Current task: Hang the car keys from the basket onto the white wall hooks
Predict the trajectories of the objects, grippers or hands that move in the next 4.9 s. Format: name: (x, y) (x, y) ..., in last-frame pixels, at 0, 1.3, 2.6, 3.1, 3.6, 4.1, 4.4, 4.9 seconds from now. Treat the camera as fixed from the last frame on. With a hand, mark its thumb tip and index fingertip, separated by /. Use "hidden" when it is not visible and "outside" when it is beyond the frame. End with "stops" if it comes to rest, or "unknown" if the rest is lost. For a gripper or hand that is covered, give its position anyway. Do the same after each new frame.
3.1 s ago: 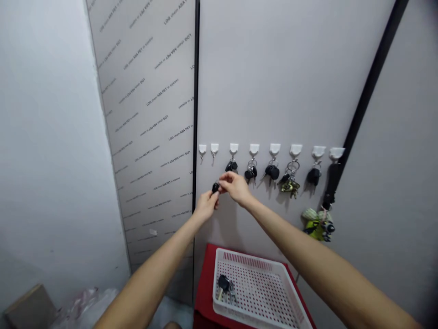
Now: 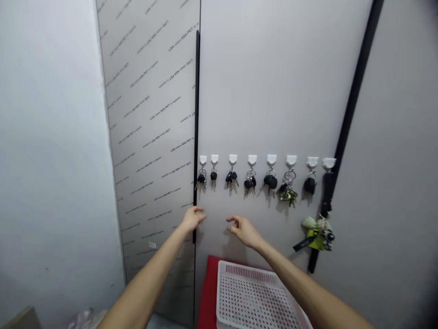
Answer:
black key bunch with silver chain: (202, 179) (206, 178) (210, 163) (202, 163) (209, 151) (252, 270) (252, 300) (249, 300)
small black-headed key: (214, 176) (214, 176) (213, 157) (208, 157) (210, 144) hidden hidden hidden
bunch of small black-headed keys: (232, 178) (233, 177) (245, 265) (251, 303) (252, 306) (255, 314) hidden hidden
large black car key bunch: (270, 182) (270, 182) (270, 182) (270, 182) (270, 182) (272, 181) (273, 180) (267, 203)
left hand: (206, 216)/(206, 212) (216, 183)/(208, 174) (211, 162)/(209, 164) (207, 159)/(205, 162) (209, 146)/(207, 150) (244, 267)/(246, 274) (244, 298)/(248, 305) (239, 289)/(244, 293)
right hand: (230, 227)/(225, 222) (233, 181)/(236, 173) (249, 248)/(243, 253) (267, 299)/(259, 303) (266, 311)/(257, 311) (275, 187)/(278, 178) (273, 183)/(276, 174) (274, 211)/(270, 208)

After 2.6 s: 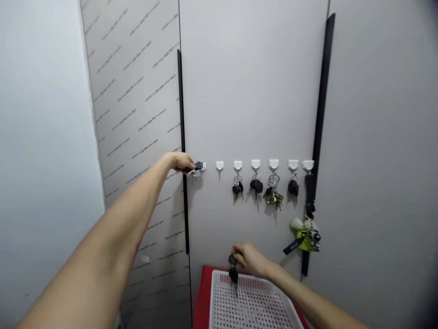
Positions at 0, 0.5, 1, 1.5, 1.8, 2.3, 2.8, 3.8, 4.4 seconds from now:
black key bunch with silver chain: (194, 172) (187, 172) (194, 159) (240, 277) (242, 310) (239, 310) (234, 305) (234, 305) hidden
small black-headed key: (199, 165) (195, 166) (197, 152) hidden hidden hidden hidden hidden hidden
bunch of small black-headed keys: (233, 273) (242, 314) (244, 317) (244, 325) hidden hidden hidden hidden hidden
black and silver keys on ring: (237, 187) (237, 187) (237, 187) (237, 187) (237, 187) (237, 187) (238, 188) (242, 170) (242, 309)
large black car key bunch: (256, 186) (256, 186) (256, 186) (256, 186) (258, 185) (251, 208) (273, 319) (274, 314) hidden
brass key bunch on large rings: (274, 195) (274, 195) (274, 195) (274, 195) (274, 195) (274, 195) (274, 195) (274, 187) (262, 319)
left hand: (196, 171)/(194, 172) (192, 168)/(190, 171) (194, 156)/(192, 159) (232, 275)/(235, 283) (234, 309)/(239, 317) (229, 300)/(235, 304) (245, 193)/(233, 184) (242, 164)/(242, 167) (243, 302)/(249, 305)
right hand: (237, 255)/(232, 261) (258, 307)/(250, 313) (258, 321)/(249, 322) (257, 192)/(261, 183) (256, 188)/(259, 179) (258, 215)/(254, 213) (277, 311)/(269, 304) (276, 172)/(272, 170) (265, 293)/(257, 293)

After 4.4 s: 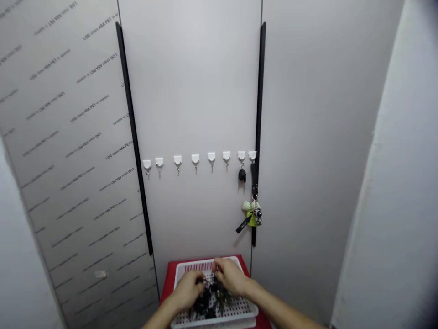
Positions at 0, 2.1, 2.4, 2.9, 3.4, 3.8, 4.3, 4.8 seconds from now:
brass key bunch on large rings: (218, 292) (227, 307) stops
black key fob with keys: (242, 175) (271, 123) (233, 173) hidden hidden hidden hidden hidden
black lanyard keys with green tag: (252, 213) (275, 185) (237, 245) (215, 295) stops
left hand: (201, 284)/(207, 285) (195, 295)/(201, 295) (195, 296)/(199, 294) (191, 294)/(196, 279) (192, 225)/(193, 242) (191, 170)/(199, 193) (189, 187)/(196, 211) (204, 282)/(205, 271)
right hand: (220, 270)/(213, 273) (263, 134)/(260, 146) (230, 183)/(230, 194) (203, 265)/(206, 271) (208, 222)/(214, 240) (220, 169)/(217, 191) (209, 186)/(209, 208) (222, 285)/(220, 275)

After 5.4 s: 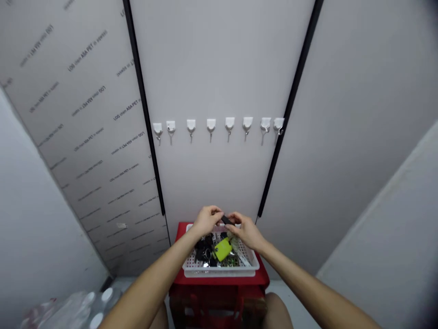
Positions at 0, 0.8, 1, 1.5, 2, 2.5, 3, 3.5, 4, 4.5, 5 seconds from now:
bunch of small black-headed keys: hidden hidden hidden hidden hidden (220, 228) (249, 157) (259, 143) (261, 148) stops
black lanyard keys with green tag: (223, 248) (275, 195) (276, 192) (271, 190) stops
left hand: (223, 213)/(225, 217) (284, 166)/(284, 172) (284, 169)/(283, 170) (240, 203)/(241, 198) (208, 246)/(212, 242) (222, 234)/(220, 219) (248, 164)/(246, 154) (263, 153)/(258, 142) (207, 223)/(209, 217) (201, 247)/(205, 245) (201, 246)/(205, 245)
right hand: (228, 226)/(226, 222) (290, 136)/(287, 139) (287, 139)/(285, 142) (275, 169)/(272, 163) (224, 241)/(225, 245) (224, 221)/(223, 225) (259, 147)/(258, 147) (270, 134)/(266, 133) (237, 222)/(233, 221) (223, 247)/(220, 247) (224, 251)/(223, 250)

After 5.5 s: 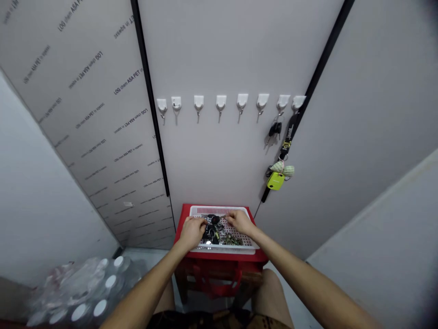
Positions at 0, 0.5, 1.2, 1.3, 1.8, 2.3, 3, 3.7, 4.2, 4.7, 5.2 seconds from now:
black and silver keys on ring: hidden hidden hidden hidden hidden hidden (209, 232) (220, 193) (237, 115) (240, 128) (237, 129)
large black car key bunch: hidden (211, 220) (221, 206) (220, 202) (254, 132) stops
left hand: (205, 226)/(209, 226) (205, 227)/(209, 226) (220, 201)/(223, 202) (223, 197)/(225, 200) (251, 137)/(254, 125) (232, 160)/(235, 152) (202, 226)/(208, 222) (223, 197)/(226, 195) (237, 121)/(238, 123) (224, 155)/(224, 149) (193, 219)/(198, 213)
right hand: (228, 219)/(226, 224) (214, 223)/(213, 220) (225, 203)/(223, 204) (227, 199)/(226, 202) (265, 116)/(266, 116) (265, 127)/(263, 119) (216, 234)/(210, 229) (223, 185)/(224, 184) (246, 108)/(244, 103) (246, 133)/(243, 126) (211, 223)/(208, 220)

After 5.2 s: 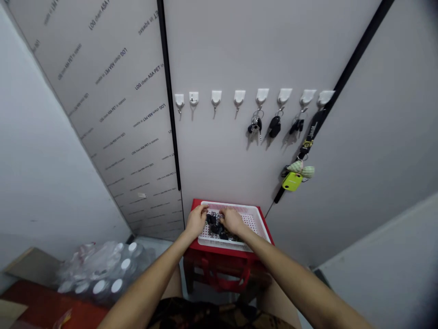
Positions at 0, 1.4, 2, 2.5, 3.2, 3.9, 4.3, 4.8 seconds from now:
brass key bunch on large rings: (243, 239) (243, 239) (243, 239) (243, 239) (232, 227) (223, 199) (218, 190) (211, 147)
left hand: (204, 214)/(209, 209) (248, 104)/(248, 117) (225, 154)/(227, 156) (216, 219)/(220, 218) (224, 220)/(226, 212) (220, 196)/(223, 192) (217, 183)/(218, 177) (212, 144)/(209, 136)
right hand: (222, 220)/(218, 217) (250, 117)/(239, 108) (240, 159)/(235, 150) (236, 227)/(233, 225) (235, 217)/(234, 220) (226, 191)/(225, 193) (222, 174)/(223, 176) (216, 129)/(215, 130)

